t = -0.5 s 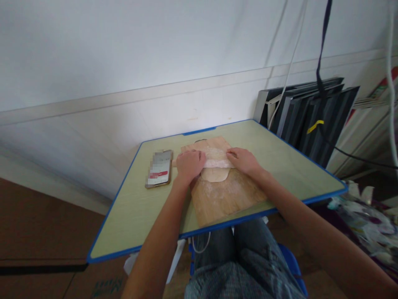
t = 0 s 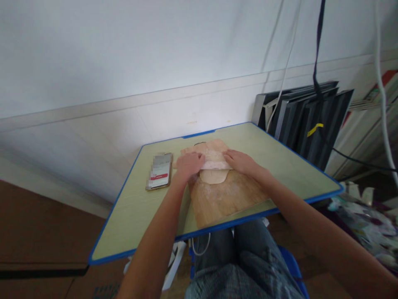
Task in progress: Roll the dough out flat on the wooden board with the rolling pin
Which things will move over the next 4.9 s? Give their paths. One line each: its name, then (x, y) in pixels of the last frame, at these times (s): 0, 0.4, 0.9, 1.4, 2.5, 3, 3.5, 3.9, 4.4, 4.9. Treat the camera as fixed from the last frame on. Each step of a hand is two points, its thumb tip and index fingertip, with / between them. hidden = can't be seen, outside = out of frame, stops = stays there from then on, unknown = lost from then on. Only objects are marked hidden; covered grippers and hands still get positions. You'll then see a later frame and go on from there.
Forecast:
floured wooden rolling pin: (213, 165) (213, 165) (213, 166) (213, 164) (212, 165) (210, 162) (209, 158) (210, 156) (209, 158) (210, 167)
left hand: (203, 155)/(201, 159) (201, 154)/(198, 160) (203, 155)/(200, 161) (202, 155)/(200, 160) (201, 154)/(198, 159) (202, 152)/(200, 152) (199, 146)/(195, 149) (197, 142)/(195, 144) (200, 147)/(197, 149) unknown
right hand: (225, 155)/(222, 157) (225, 155)/(224, 160) (225, 155)/(222, 156) (225, 155)/(222, 152) (226, 155)/(223, 159) (225, 153)/(222, 148) (228, 147)/(225, 142) (229, 145)/(226, 143) (226, 147)/(224, 150) (224, 161)/(219, 156)

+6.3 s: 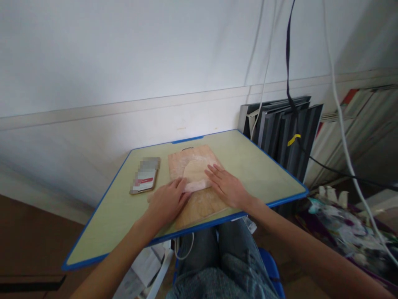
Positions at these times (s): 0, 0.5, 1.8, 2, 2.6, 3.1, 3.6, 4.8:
floured wooden rolling pin: (193, 187) (190, 182) (195, 176) (193, 176) (196, 176) (193, 173) (196, 175) (196, 174)
left hand: (189, 192)/(189, 182) (176, 193)/(174, 192) (186, 183)/(181, 187) (185, 182)/(180, 186) (186, 181)/(177, 183) (184, 177)/(177, 181) (181, 181)/(182, 181) (180, 180)/(180, 180)
right hand: (211, 183)/(205, 172) (217, 176)/(211, 175) (210, 158)/(205, 156) (202, 152)/(199, 151) (210, 159)/(205, 156) (198, 155)/(197, 149) (206, 159)/(203, 157) (200, 157)/(198, 151)

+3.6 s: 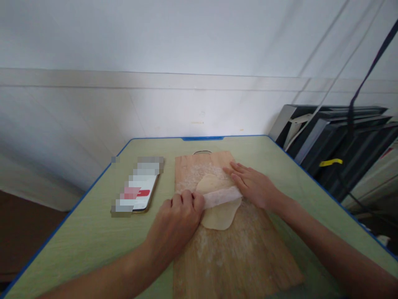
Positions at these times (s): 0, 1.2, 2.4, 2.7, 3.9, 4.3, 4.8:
floured wooden rolling pin: (215, 199) (214, 193) (212, 193) (209, 191) (219, 208) (216, 201) (218, 212)
left hand: (193, 208)/(193, 203) (191, 205)/(191, 203) (186, 204)/(189, 204) (189, 202)/(189, 198) (188, 214)/(199, 205) stops
right hand: (233, 176)/(224, 169) (219, 167)/(216, 157) (220, 167)/(215, 159) (213, 161)/(212, 155) (234, 191)/(224, 179) (222, 178)/(215, 168) (237, 194)/(227, 180)

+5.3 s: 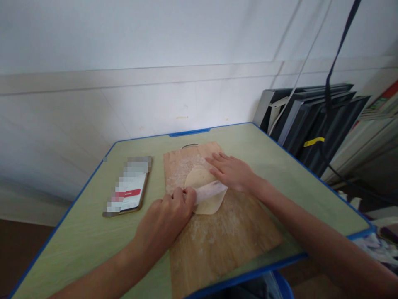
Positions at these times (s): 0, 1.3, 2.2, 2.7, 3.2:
floured wooden rolling pin: (205, 193) (205, 200) (204, 197) (204, 204) (204, 202)
right hand: (212, 169)/(207, 159) (221, 182)/(213, 169) (218, 175)/(211, 164) (223, 191)/(215, 179) (227, 184)/(223, 183)

